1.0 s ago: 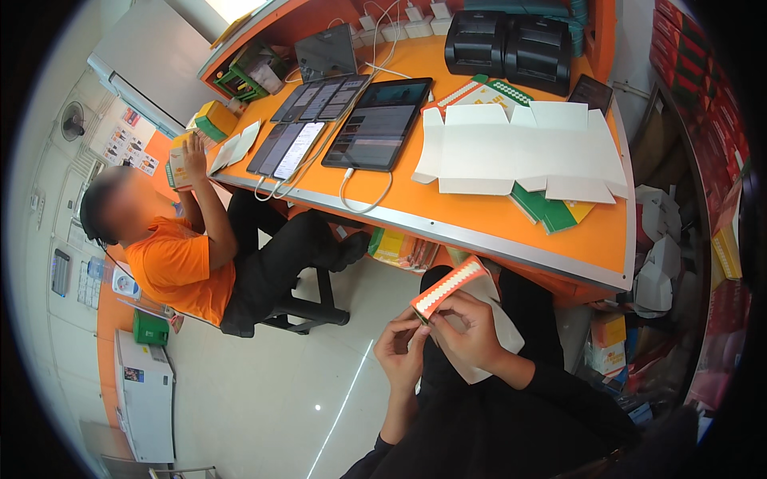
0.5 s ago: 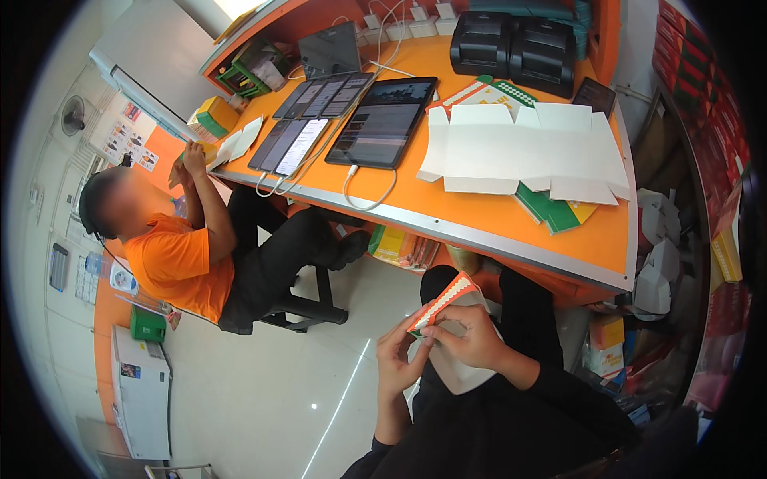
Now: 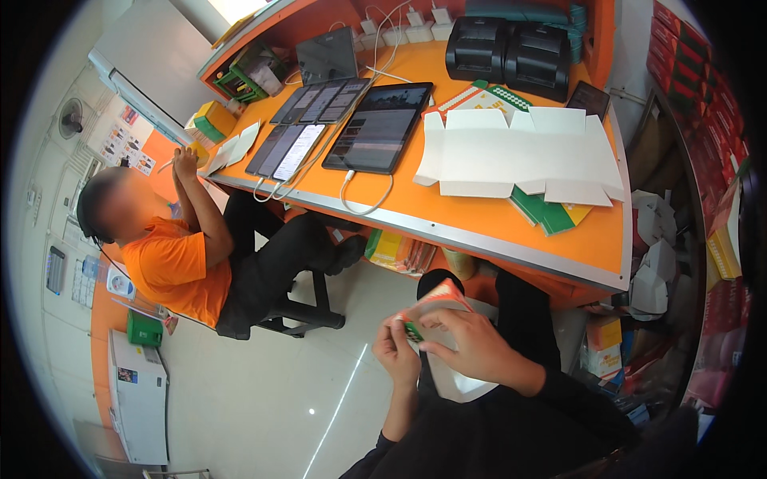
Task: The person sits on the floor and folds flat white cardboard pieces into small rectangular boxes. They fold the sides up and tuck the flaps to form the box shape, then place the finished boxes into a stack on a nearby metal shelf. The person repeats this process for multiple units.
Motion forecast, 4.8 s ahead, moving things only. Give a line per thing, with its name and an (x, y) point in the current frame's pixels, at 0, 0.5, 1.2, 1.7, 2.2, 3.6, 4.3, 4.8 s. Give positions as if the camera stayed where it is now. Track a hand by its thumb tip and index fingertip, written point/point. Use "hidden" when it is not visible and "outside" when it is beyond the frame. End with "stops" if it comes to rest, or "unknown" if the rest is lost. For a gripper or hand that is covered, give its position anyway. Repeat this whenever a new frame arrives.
white cardboard box with orange and green print: (449, 338) (442, 352) (468, 352) (716, 304) hidden hidden hidden hidden
left hand: (394, 321)/(405, 314) (385, 324)/(396, 331) (444, 331)/(431, 323) (701, 380)/(737, 308) unknown
right hand: (428, 337)/(432, 321) (432, 314)/(433, 303) (462, 325)/(487, 292) (637, 342)/(683, 291) unknown

